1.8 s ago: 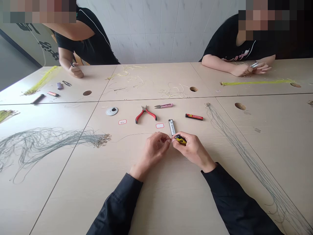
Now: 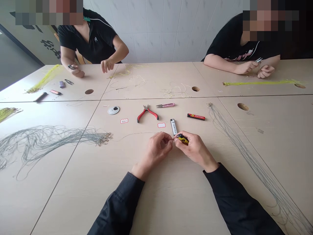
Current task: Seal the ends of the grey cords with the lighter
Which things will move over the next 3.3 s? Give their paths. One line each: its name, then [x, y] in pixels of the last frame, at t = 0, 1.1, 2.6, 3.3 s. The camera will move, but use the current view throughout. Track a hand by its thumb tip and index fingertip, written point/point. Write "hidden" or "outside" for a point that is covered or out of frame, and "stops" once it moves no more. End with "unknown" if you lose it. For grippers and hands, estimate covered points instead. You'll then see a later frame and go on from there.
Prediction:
yellow and black lighter: [183, 139] [181, 140] [177, 142] [177, 142]
right hand: [176, 140]/[176, 143] [175, 142]/[178, 145] [176, 133]/[182, 148] [177, 134]/[180, 146]

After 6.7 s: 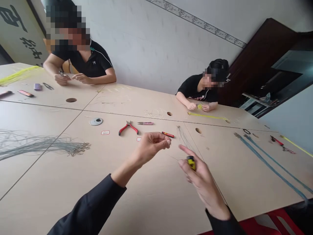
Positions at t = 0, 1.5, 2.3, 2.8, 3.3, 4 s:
yellow and black lighter: [192, 163] hidden hidden [129, 157] [93, 148] [93, 147]
grey cord with metal clasp: [174, 158] [197, 161] hidden hidden hidden hidden
left hand: [171, 142]/[171, 143] [176, 125]/[178, 124] [120, 124]/[125, 121] [46, 152]/[66, 139] [60, 149]/[78, 142] [64, 147]/[78, 143]

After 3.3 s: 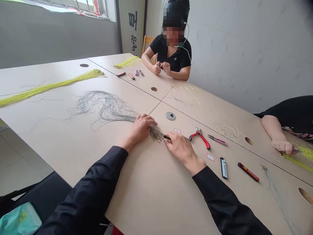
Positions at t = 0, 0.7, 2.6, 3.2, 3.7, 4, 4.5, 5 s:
yellow and black lighter: [168, 138] [168, 137] [308, 191] [247, 182] [246, 182] [244, 182] [244, 182] [241, 182]
grey cord with metal clasp: hidden hidden [198, 154] [194, 142] [201, 146] stops
left hand: [146, 126]/[157, 126] [149, 125]/[157, 126] [154, 123]/[158, 121] [223, 167]/[232, 165] [225, 173]/[228, 174] [225, 174]/[224, 176] [227, 173]/[225, 175] [227, 172]/[222, 173]
right hand: [166, 139]/[166, 140] [167, 138]/[166, 138] [277, 174]/[278, 190] [237, 173]/[231, 179] [237, 174]/[228, 177] [235, 175]/[226, 174] [236, 175]/[225, 176] [235, 175]/[223, 177]

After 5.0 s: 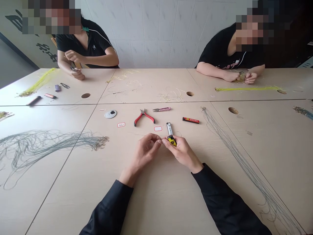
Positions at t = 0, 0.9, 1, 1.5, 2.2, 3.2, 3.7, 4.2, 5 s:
grey cord with metal clasp: [130, 133] [136, 135] [136, 134] [137, 135] [137, 135] [141, 135] stops
left hand: [160, 140]/[161, 143] [159, 142]/[159, 147] [159, 141]/[159, 146] [162, 141]/[162, 143] [161, 142]/[162, 144] [161, 147]/[161, 147] stops

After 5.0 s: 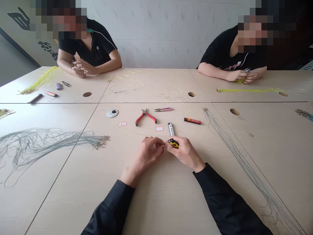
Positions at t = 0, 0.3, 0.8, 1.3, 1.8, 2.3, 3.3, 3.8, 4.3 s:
right hand: [167, 145]/[168, 148] [167, 146]/[167, 148] [167, 146]/[167, 149] [166, 147]/[167, 148] [167, 146]/[167, 148] [166, 143]/[167, 145] [168, 141]/[174, 151] stops

